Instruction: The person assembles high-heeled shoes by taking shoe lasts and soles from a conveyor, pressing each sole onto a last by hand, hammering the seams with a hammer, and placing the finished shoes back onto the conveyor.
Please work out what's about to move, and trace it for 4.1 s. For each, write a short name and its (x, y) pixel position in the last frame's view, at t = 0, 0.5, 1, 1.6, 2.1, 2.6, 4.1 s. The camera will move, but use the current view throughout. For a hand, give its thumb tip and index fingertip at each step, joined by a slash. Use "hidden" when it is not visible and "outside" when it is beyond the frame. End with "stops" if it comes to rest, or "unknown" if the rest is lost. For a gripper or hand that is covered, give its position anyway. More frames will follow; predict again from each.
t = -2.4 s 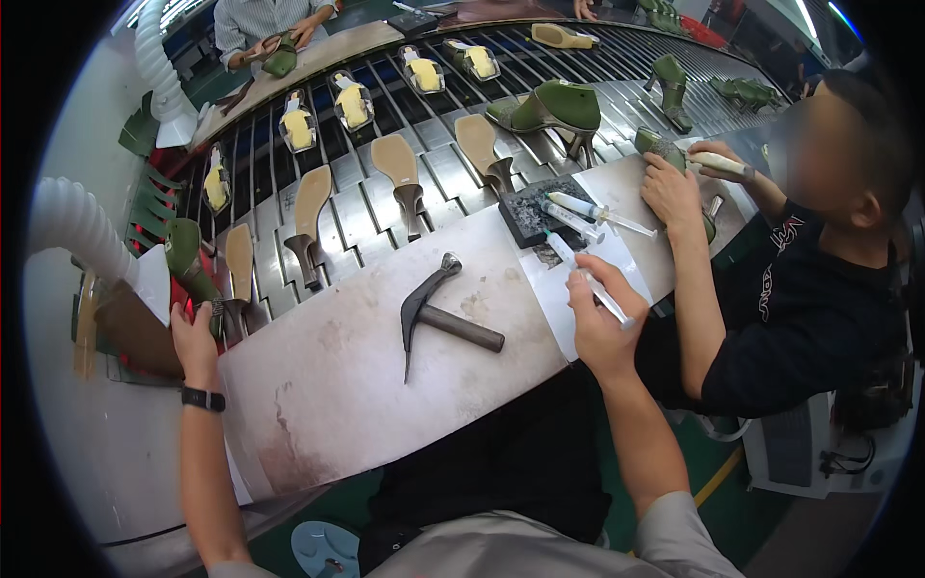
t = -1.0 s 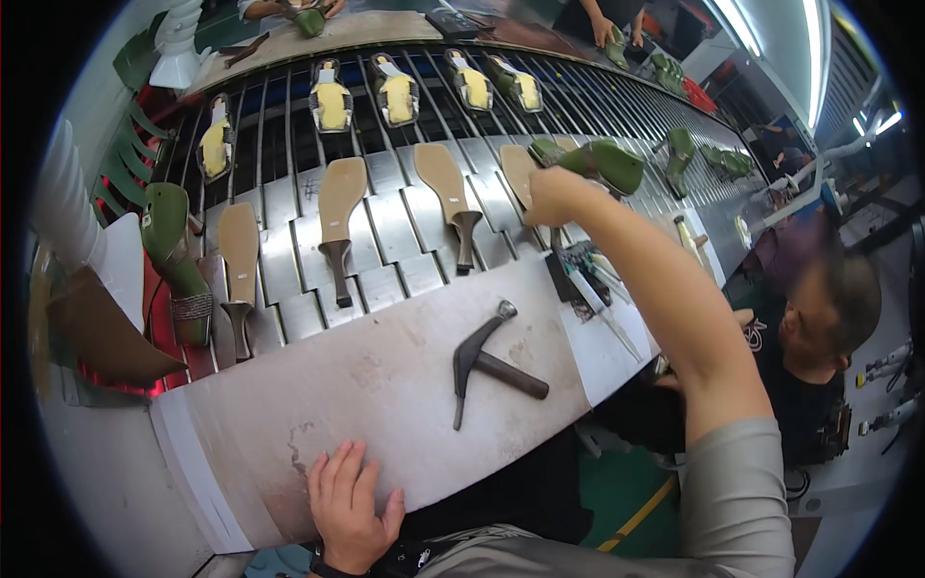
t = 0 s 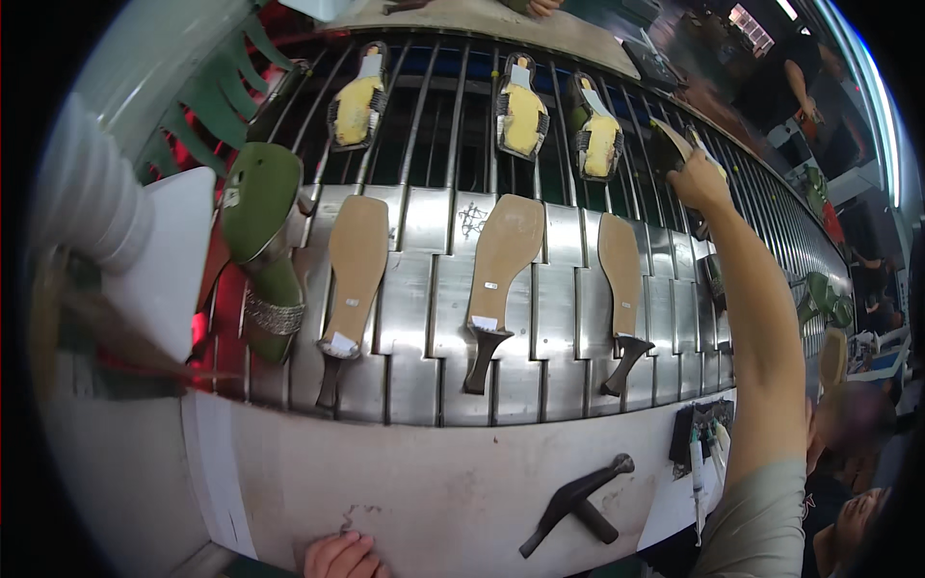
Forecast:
green shoe last with upper: (668, 150) (447, 539) (281, 568) (349, 549) (347, 550) outside outside
tan sole with metallic heel: (685, 156) (530, 512) (549, 469) (469, 517) (466, 497) (528, 528) outside
left hand: (384, 563)/(376, 554) (414, 541)/(410, 569) outside/(293, 549) (299, 536)/(314, 493) (291, 535)/(308, 489) outside/(289, 544) outside
right hand: (672, 170)/(697, 156) (543, 509)/(479, 488) (555, 458)/(530, 457) (507, 529)/(500, 531) (489, 504)/(501, 514) outside/(555, 559) outside

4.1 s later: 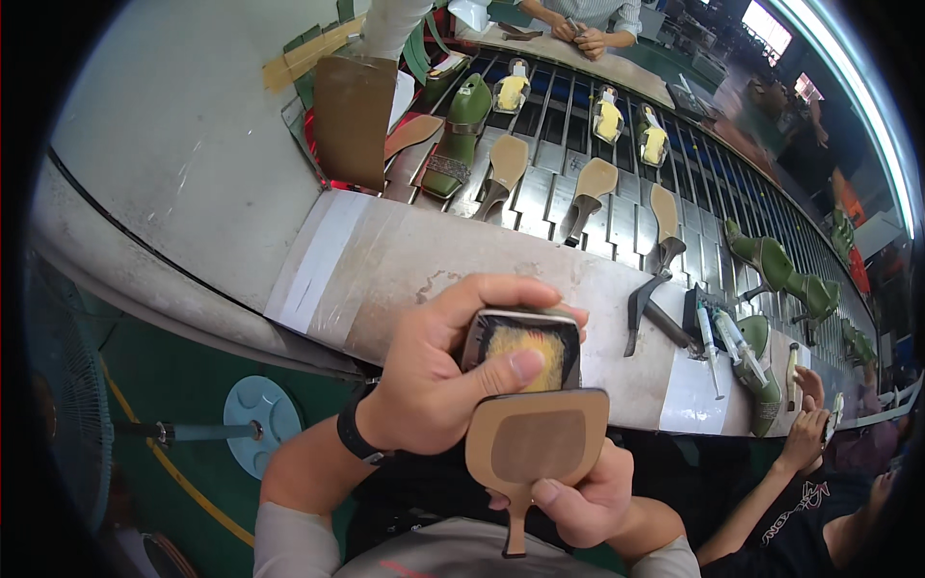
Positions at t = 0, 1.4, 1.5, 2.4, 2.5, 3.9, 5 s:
green shoe last with upper: (523, 354) (486, 369) (490, 361) (502, 325) (503, 323) (399, 378) (411, 306)
tan sole with metallic heel: (532, 451) (503, 437) (509, 426) (566, 327) (565, 325) (372, 428) (455, 301)
left hand: (533, 351)/(544, 286) (497, 408)/(531, 332) (504, 410)/(539, 331) (512, 218)/(559, 199) (520, 228)/(558, 199) (366, 375)/(331, 337) (453, 163)/(434, 187)
right hand: (524, 486)/(501, 479) (517, 452)/(497, 464) (526, 442)/(497, 455) (600, 311)/(557, 319) (599, 312)/(556, 318) (396, 468)/(408, 460) (476, 281)/(442, 308)

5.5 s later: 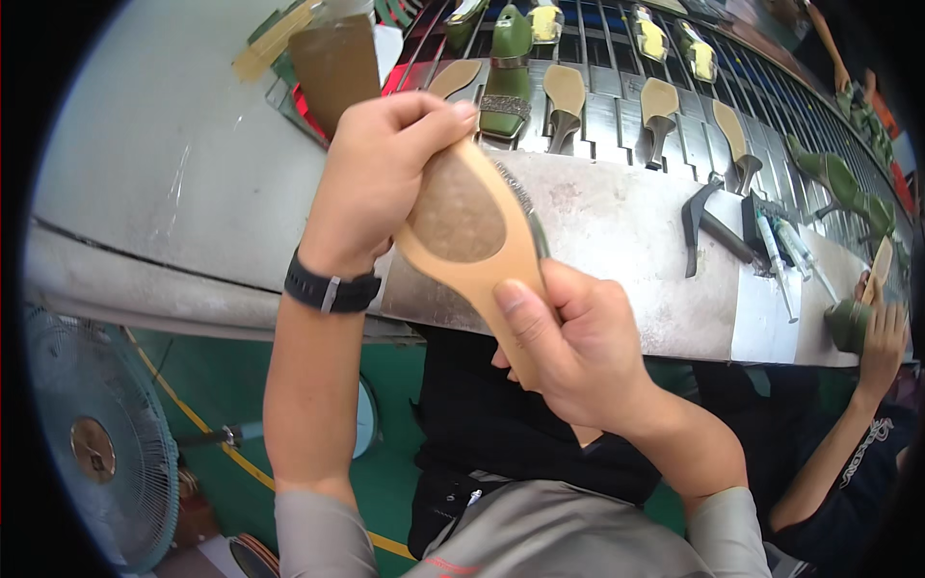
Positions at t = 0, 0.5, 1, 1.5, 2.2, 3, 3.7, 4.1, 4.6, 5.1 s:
green shoe last with upper: (520, 217) (523, 224) (599, 272) (521, 331) (487, 322) (509, 295) (512, 298) (510, 297) (482, 270) (491, 254)
tan sole with metallic heel: (491, 267) (491, 267) (613, 318) (563, 340) (509, 338) (542, 278) (540, 270) (539, 275) (482, 307) (490, 302)
left hand: (471, 105)/(474, 132) (461, 103)/(464, 129) (434, 175)/(510, 184) (506, 217)/(543, 242) unknown
right hand: (505, 280)/(512, 321) (500, 291)/(526, 327) (711, 230)/(682, 203) (584, 339)/(591, 276) (533, 336)/(522, 304) (535, 246)/(555, 227) (509, 265)/(520, 224) (512, 282)/(526, 220) (530, 325)/(541, 241) (513, 300)/(515, 272)

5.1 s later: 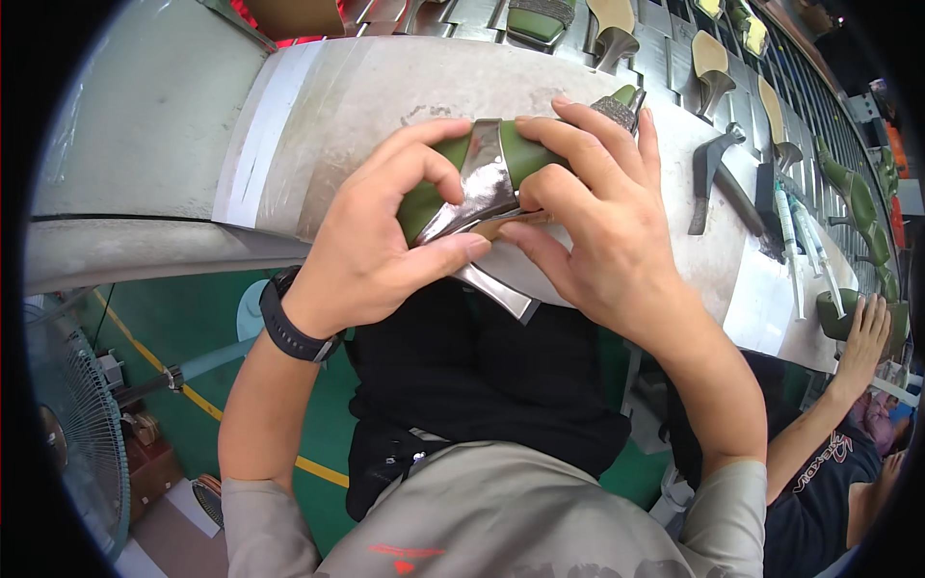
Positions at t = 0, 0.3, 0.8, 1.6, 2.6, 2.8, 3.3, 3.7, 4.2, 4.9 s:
cobbler's hammer: (714, 166) (714, 166) (714, 166) (714, 166) (714, 166) (714, 166) (668, 271) (642, 175) (624, 195) (641, 113)
green shoe last with upper: (509, 166) (515, 162) (523, 154) (523, 154) (481, 145) (447, 189) (447, 170) (448, 168) (446, 163) (430, 169)
tan sole with metallic heel: (499, 231) (494, 236) (509, 219) (518, 214) (517, 187) (467, 235) (469, 229) (475, 226) (480, 219) (471, 214)
left hand: (467, 242)/(446, 199) (467, 234)/(452, 205) (472, 221)/(454, 208) (507, 202)/(495, 120) (479, 201)/(481, 103) (448, 240)/(462, 135) (472, 257)/(546, 110) (449, 257)/(536, 115) (453, 252)/(533, 111) (446, 245)/(514, 101)
right hand: (526, 232)/(542, 196) (519, 228)/(540, 208) (545, 214)/(563, 185) (574, 207)/(575, 123) (639, 326)/(652, 288) (681, 203)/(679, 146) (629, 261)/(633, 211) (596, 181)/(591, 146) (554, 208)/(571, 157) (598, 105)/(591, 94)

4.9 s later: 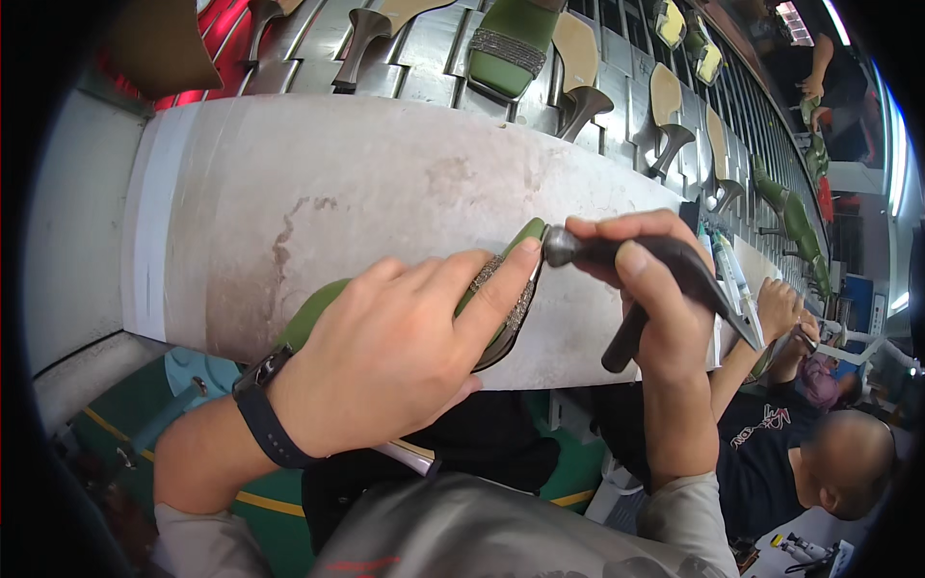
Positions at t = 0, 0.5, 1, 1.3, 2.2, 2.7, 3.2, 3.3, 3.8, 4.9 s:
cobbler's hammer: (650, 263) (567, 426) (498, 462) (481, 462) (420, 484) (422, 507) (608, 347) (618, 267) (680, 423) (495, 446)
green shoe last with upper: (434, 311) (426, 314) (432, 325) (418, 322) (397, 333) (390, 321) (413, 304) (415, 291) (345, 376) (319, 324)
tan sole with metallic heel: (488, 361) (495, 361) (454, 368) (419, 373) (403, 376) (402, 360) (443, 324) (445, 313) (440, 388) (359, 297)
left hand: (453, 373)/(528, 243) (454, 369)/(521, 245) (433, 354)/(458, 252) (418, 344)/(419, 268) (416, 327)/(416, 273) (406, 310)/(409, 256) (457, 327)/(428, 240) (452, 321)/(424, 235) (464, 395)/(502, 227) (380, 383)/(366, 376)
right hand: (615, 259)/(601, 230) (529, 407)/(542, 367) (477, 423)/(498, 391) (459, 429)/(482, 396) (412, 437)/(414, 415) (380, 436)/(365, 420) (537, 304)/(537, 271) (556, 227)/(546, 209) (623, 384)/(629, 322) (474, 427)/(463, 394)

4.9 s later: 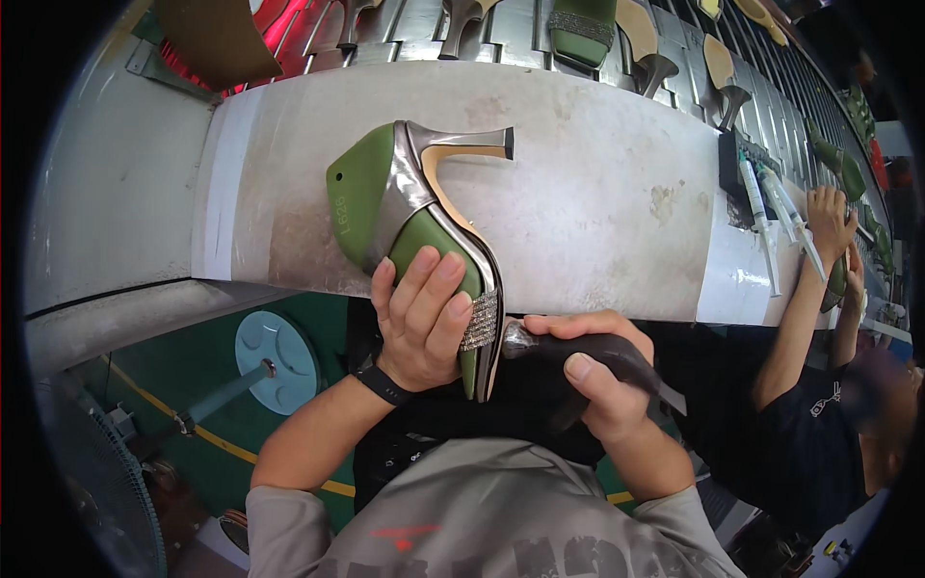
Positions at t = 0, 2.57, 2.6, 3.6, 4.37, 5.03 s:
cobbler's hammer: (596, 358) (501, 149) (494, 149) (476, 120) (596, 249) (558, 254)
green shoe last with upper: (419, 246) (411, 248) (408, 248) (387, 228) (396, 237) (390, 230)
tan sole with metallic heel: (460, 220) (465, 231) (461, 239) (426, 212) stops
left hand: (476, 312)/(465, 291) (483, 359)/(471, 332) (479, 357)/(468, 332) (419, 252)/(393, 166) (423, 292)/(453, 207) (430, 279)/(433, 201)
right hand: (571, 351)/(560, 317) (453, 155)/(464, 168) (439, 147)/(450, 160) (476, 54)/(473, 100) (675, 199)/(626, 208) (524, 230)/(507, 231)

